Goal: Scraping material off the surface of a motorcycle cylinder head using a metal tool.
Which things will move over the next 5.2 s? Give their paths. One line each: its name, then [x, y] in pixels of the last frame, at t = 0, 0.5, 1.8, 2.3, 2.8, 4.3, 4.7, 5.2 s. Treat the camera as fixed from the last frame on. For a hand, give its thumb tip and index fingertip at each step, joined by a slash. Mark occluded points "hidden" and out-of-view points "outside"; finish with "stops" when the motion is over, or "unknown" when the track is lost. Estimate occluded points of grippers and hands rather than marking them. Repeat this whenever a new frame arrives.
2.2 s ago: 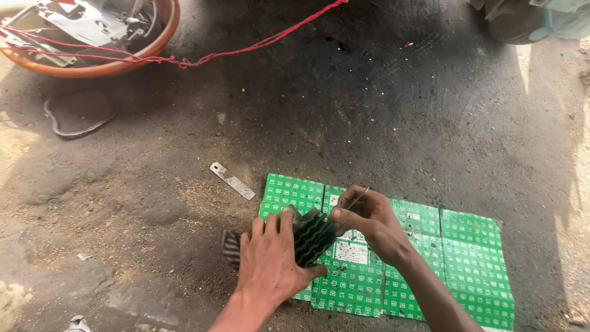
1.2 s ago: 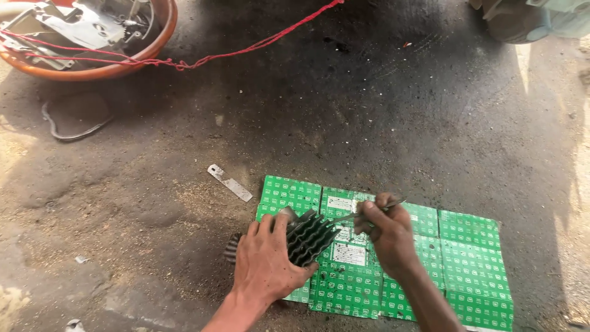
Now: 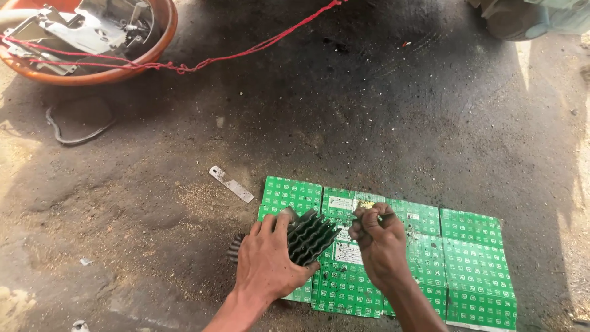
flat metal scraper blade: [364, 217] [336, 217] [358, 228] [351, 215] [345, 201] [351, 231] [380, 248] [363, 264]
right hand: [371, 211]/[370, 214] [324, 221]/[326, 222] [351, 228]/[359, 231] [335, 223]/[342, 223] [330, 213]/[339, 208] [359, 230]/[367, 229] [383, 255]/[392, 257] [361, 277]/[373, 281]

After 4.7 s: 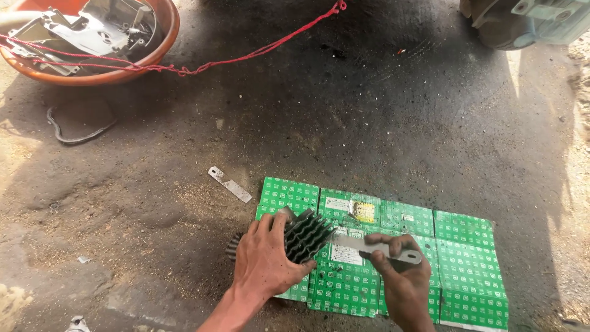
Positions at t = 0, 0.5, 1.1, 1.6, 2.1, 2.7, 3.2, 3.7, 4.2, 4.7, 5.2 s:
flat metal scraper blade: [374, 248] [358, 264] [347, 250] [365, 235] [339, 241] [334, 260] [336, 238] [366, 212] [331, 229] [321, 247] [305, 225]
left hand: [312, 268]/[286, 216] [314, 269]/[287, 217] [312, 268]/[288, 216] [313, 269]/[286, 216] [312, 268]/[285, 215] [312, 269]/[283, 219] [309, 271]/[285, 222] [286, 272]/[281, 233] [270, 268]/[294, 227] [274, 264]/[291, 214] [272, 265]/[294, 211]
right hand: [378, 255]/[386, 257] [356, 278]/[368, 281] [350, 252]/[362, 262] [365, 236]/[368, 224] [338, 243]/[339, 243] [333, 263]/[335, 251] [354, 237]/[334, 238] [386, 202]/[393, 205] [339, 233]/[337, 235] [330, 262]/[312, 240] [313, 222]/[307, 229]

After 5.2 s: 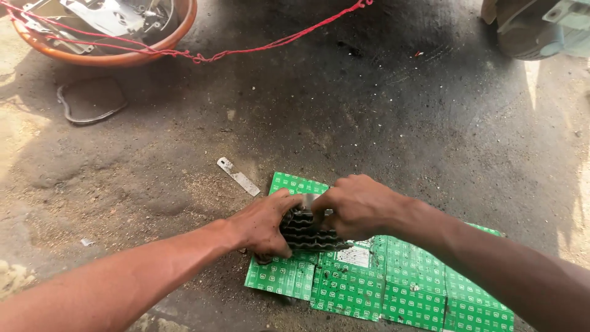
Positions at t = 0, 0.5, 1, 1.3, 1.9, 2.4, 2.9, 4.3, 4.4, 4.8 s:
flat metal scraper blade: [319, 219] [344, 219] [331, 219] [334, 224] [342, 223] [355, 224] [368, 224] [345, 211] [352, 201] [336, 206]
left hand: [283, 257]/[307, 205] [286, 258]/[303, 203] [285, 258]/[304, 205] [286, 255]/[301, 206] [286, 257]/[300, 210] stops
right hand: [328, 217]/[321, 224] [354, 214]/[339, 222] [348, 208]/[343, 217] [342, 211]/[339, 224] [353, 201]/[333, 220] [334, 215]/[348, 223] [398, 223]/[372, 224] [362, 200]/[344, 210] [365, 193]/[344, 202] [353, 202]/[336, 209]

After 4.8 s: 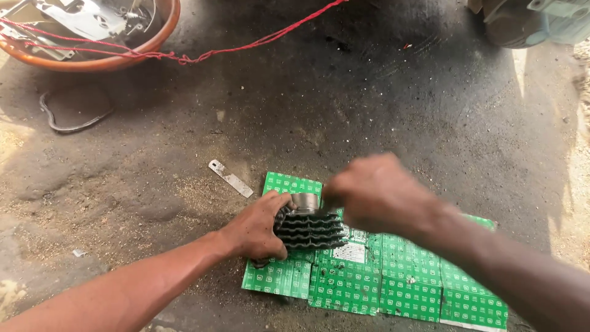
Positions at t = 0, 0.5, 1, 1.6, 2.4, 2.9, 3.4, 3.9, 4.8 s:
flat metal scraper blade: [326, 208] [334, 211] [323, 224] [317, 226] [309, 223] [307, 226] [319, 202] [310, 227] [339, 197]
right hand: [342, 204]/[327, 211] [355, 200]/[332, 207] [334, 212]/[317, 223] [328, 219]/[319, 222] [315, 218]/[310, 217] [319, 218]/[308, 212] [331, 201]/[317, 204] [324, 217]/[310, 218] [346, 192]/[339, 196]

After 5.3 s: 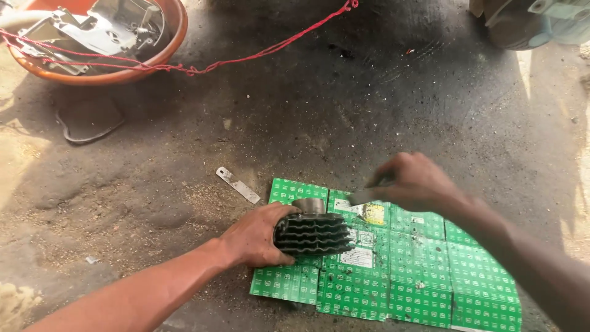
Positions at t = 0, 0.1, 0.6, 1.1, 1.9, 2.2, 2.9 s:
black finned motorcycle cylinder head: [309, 232] [310, 231] [326, 237] [302, 229] [308, 234] [306, 229] [310, 228]
flat metal scraper blade: [369, 195] [355, 198] [368, 208] [361, 197] [386, 211] [339, 246] [345, 260]
left hand: [291, 263]/[297, 214] [289, 264]/[298, 216] [305, 268]/[311, 216] [283, 263]/[291, 213] [288, 265]/[297, 215] [286, 263]/[295, 215] [290, 261]/[297, 210]
right hand: [368, 198]/[376, 193] [359, 197]/[362, 194] [374, 203]/[376, 199] [368, 199]/[366, 197] [394, 230]/[382, 219] [367, 285]/[345, 249] [358, 269]/[360, 300]

